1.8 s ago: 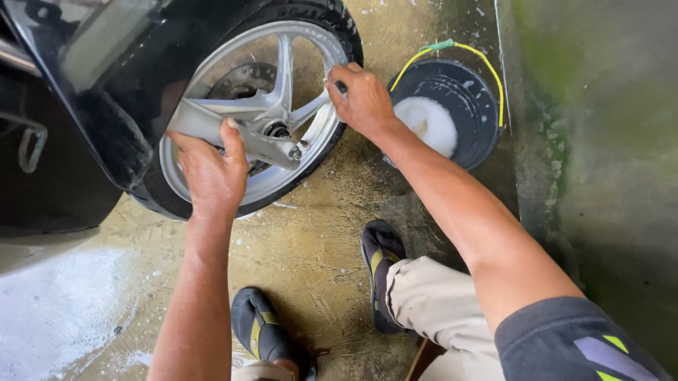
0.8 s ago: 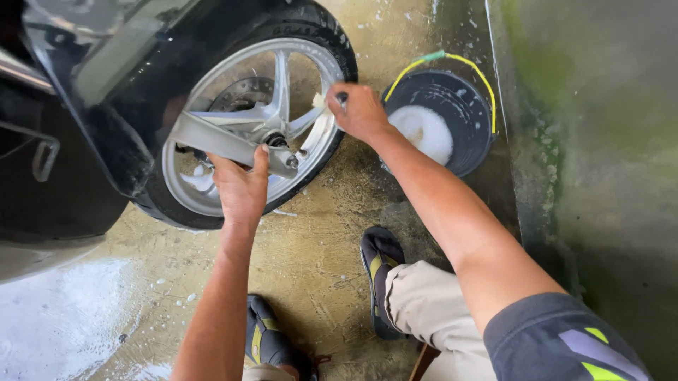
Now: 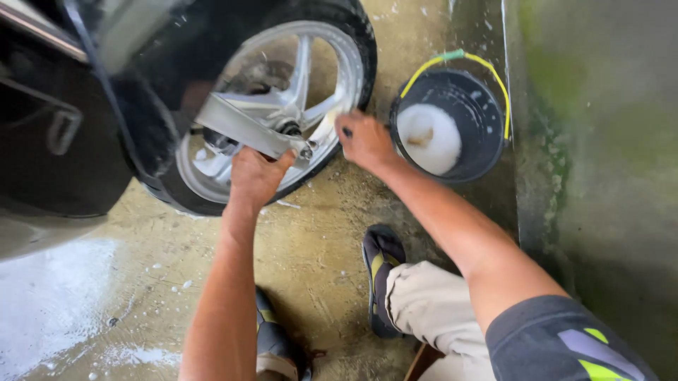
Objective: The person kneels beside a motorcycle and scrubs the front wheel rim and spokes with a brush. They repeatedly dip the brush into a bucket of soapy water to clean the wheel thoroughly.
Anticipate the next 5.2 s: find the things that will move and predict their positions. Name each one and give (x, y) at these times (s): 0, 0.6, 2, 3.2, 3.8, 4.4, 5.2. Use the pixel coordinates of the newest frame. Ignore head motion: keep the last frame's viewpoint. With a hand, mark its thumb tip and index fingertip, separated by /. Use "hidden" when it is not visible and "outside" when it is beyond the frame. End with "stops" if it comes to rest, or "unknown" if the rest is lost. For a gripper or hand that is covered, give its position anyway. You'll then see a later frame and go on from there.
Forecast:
small scrub brush with black handle: (339, 131) (318, 149) (326, 138) (346, 110) (341, 129) (342, 83) (310, 72)
left hand: (297, 150)/(279, 155) (298, 153)/(278, 155) (295, 156)/(275, 155) (297, 156)/(277, 154) (296, 154)/(274, 151) (290, 155)/(270, 153) (282, 142)/(260, 142)
right hand: (337, 131)/(335, 131) (315, 154)/(312, 149) (325, 145)/(316, 140) (342, 115)/(339, 113) (342, 127)/(342, 126) (353, 101)/(343, 93) (327, 97)/(312, 90)

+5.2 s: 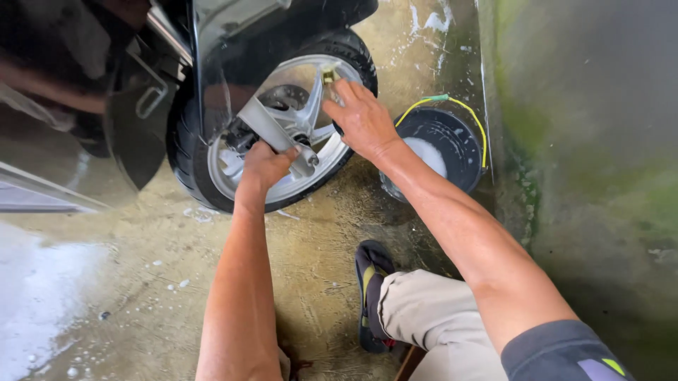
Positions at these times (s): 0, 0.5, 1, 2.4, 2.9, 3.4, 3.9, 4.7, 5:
small scrub brush with black handle: (333, 97) (317, 94) (310, 110) (310, 117) (315, 114) (308, 116) (319, 109) (318, 128) (312, 103)
left hand: (301, 153)/(280, 154) (257, 114)/(245, 124) (250, 110)/(234, 119) (257, 114)/(235, 120) (256, 113)/(235, 122) (258, 113)/(241, 124) (258, 110)/(246, 127) (261, 110)/(247, 129) (261, 113)/(247, 132)
right hand: (343, 119)/(333, 110) (315, 96)/(310, 87) (323, 91)/(310, 99) (306, 125)/(303, 127) (306, 121)/(304, 127) (302, 121)/(296, 118) (311, 117)/(308, 117) (306, 123)/(303, 123) (315, 125)/(302, 116)

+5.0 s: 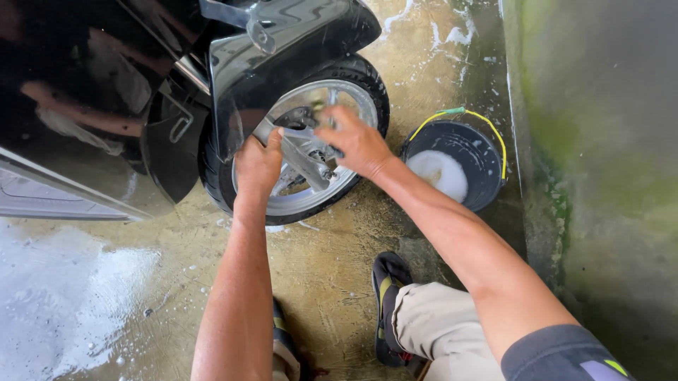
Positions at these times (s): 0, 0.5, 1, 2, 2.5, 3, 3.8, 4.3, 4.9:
small scrub brush with black handle: (327, 122) (324, 121) (369, 116) (360, 116) (349, 115) (344, 123) (336, 133) (344, 133) (353, 136)
left hand: (280, 133)/(269, 152) (278, 134)/(267, 153) (281, 135)/(266, 155) (290, 150)/(261, 157) (303, 164)/(290, 180) (288, 144)/(291, 137) (294, 160)/(293, 155) (298, 161)/(298, 155) (296, 159)/(302, 154)
right hand: (331, 142)/(318, 134) (332, 140)/(332, 142) (366, 144)/(363, 138) (359, 136)/(354, 133) (358, 137)/(351, 134) (345, 132)/(338, 131) (329, 141)/(331, 147) (336, 142)/(334, 146) (344, 143)/(341, 147)

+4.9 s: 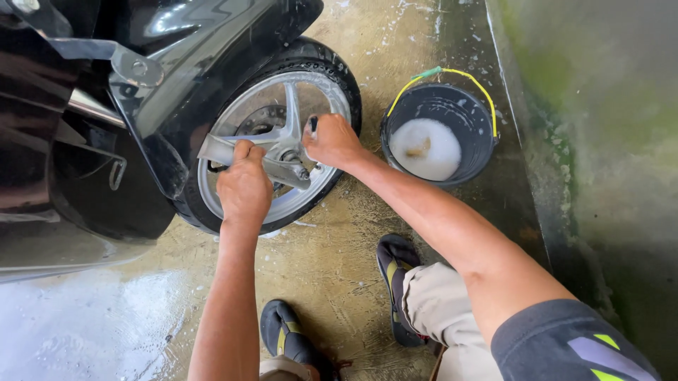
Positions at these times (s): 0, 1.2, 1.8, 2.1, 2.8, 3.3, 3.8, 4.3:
small scrub brush with black handle: (312, 127) (293, 130) (291, 136) (285, 144) (282, 132) (274, 133) (271, 122) (297, 112)
left hand: (257, 165)/(263, 158) (249, 175)/(250, 160) (250, 172)/(254, 161) (251, 174)/(255, 160) (246, 176)/(255, 168) (228, 161)/(223, 167) (234, 153)/(224, 173) (237, 153)/(227, 176)
right hand: (303, 137)/(303, 142) (286, 134)/(281, 134) (285, 141)/(278, 143) (278, 149)/(273, 147) (275, 140)/(269, 137) (268, 133)/(270, 132) (269, 125)/(264, 121) (286, 124)/(287, 122)

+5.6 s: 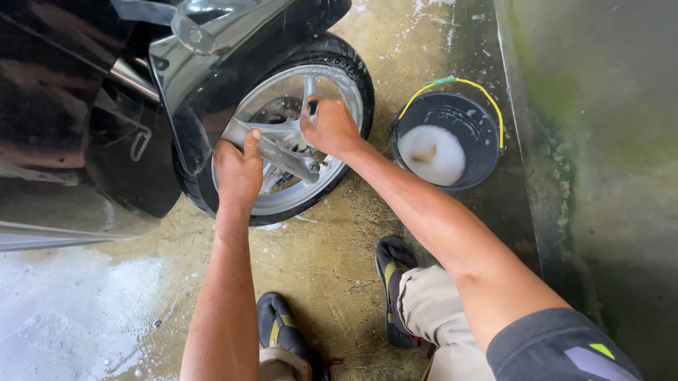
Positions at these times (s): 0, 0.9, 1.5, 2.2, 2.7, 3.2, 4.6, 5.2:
small scrub brush with black handle: (311, 110) (316, 118) (304, 124) (307, 129) (320, 123) (289, 99) (293, 99) (281, 108)
right hand: (304, 124)/(306, 125) (306, 125)/(302, 124) (302, 132)/(296, 134) (296, 130)/(293, 130) (313, 127)/(310, 125) (286, 102)/(281, 99) (289, 117)/(288, 118) (294, 131)/(291, 130)

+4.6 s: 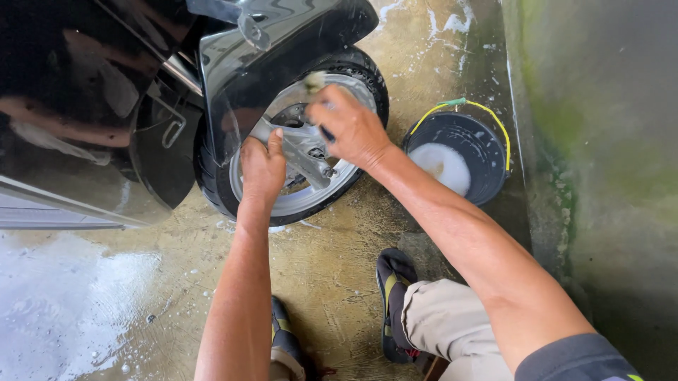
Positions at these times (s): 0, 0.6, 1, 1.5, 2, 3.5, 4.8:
small scrub brush with black handle: (320, 104) (305, 112) (312, 113) (306, 115) (310, 98) (287, 123) (260, 161)
left hand: (279, 131)/(265, 150) (276, 131)/(266, 151) (276, 131)/(267, 152) (277, 131)/(267, 155) (271, 137)/(263, 152) (222, 162)/(180, 160) (220, 169)/(185, 158)
right hand: (314, 120)/(314, 121) (314, 135)/(312, 133) (305, 140)/(302, 135) (301, 117)/(293, 117) (313, 98)/(301, 93) (296, 115)/(287, 113) (253, 158)/(246, 159)

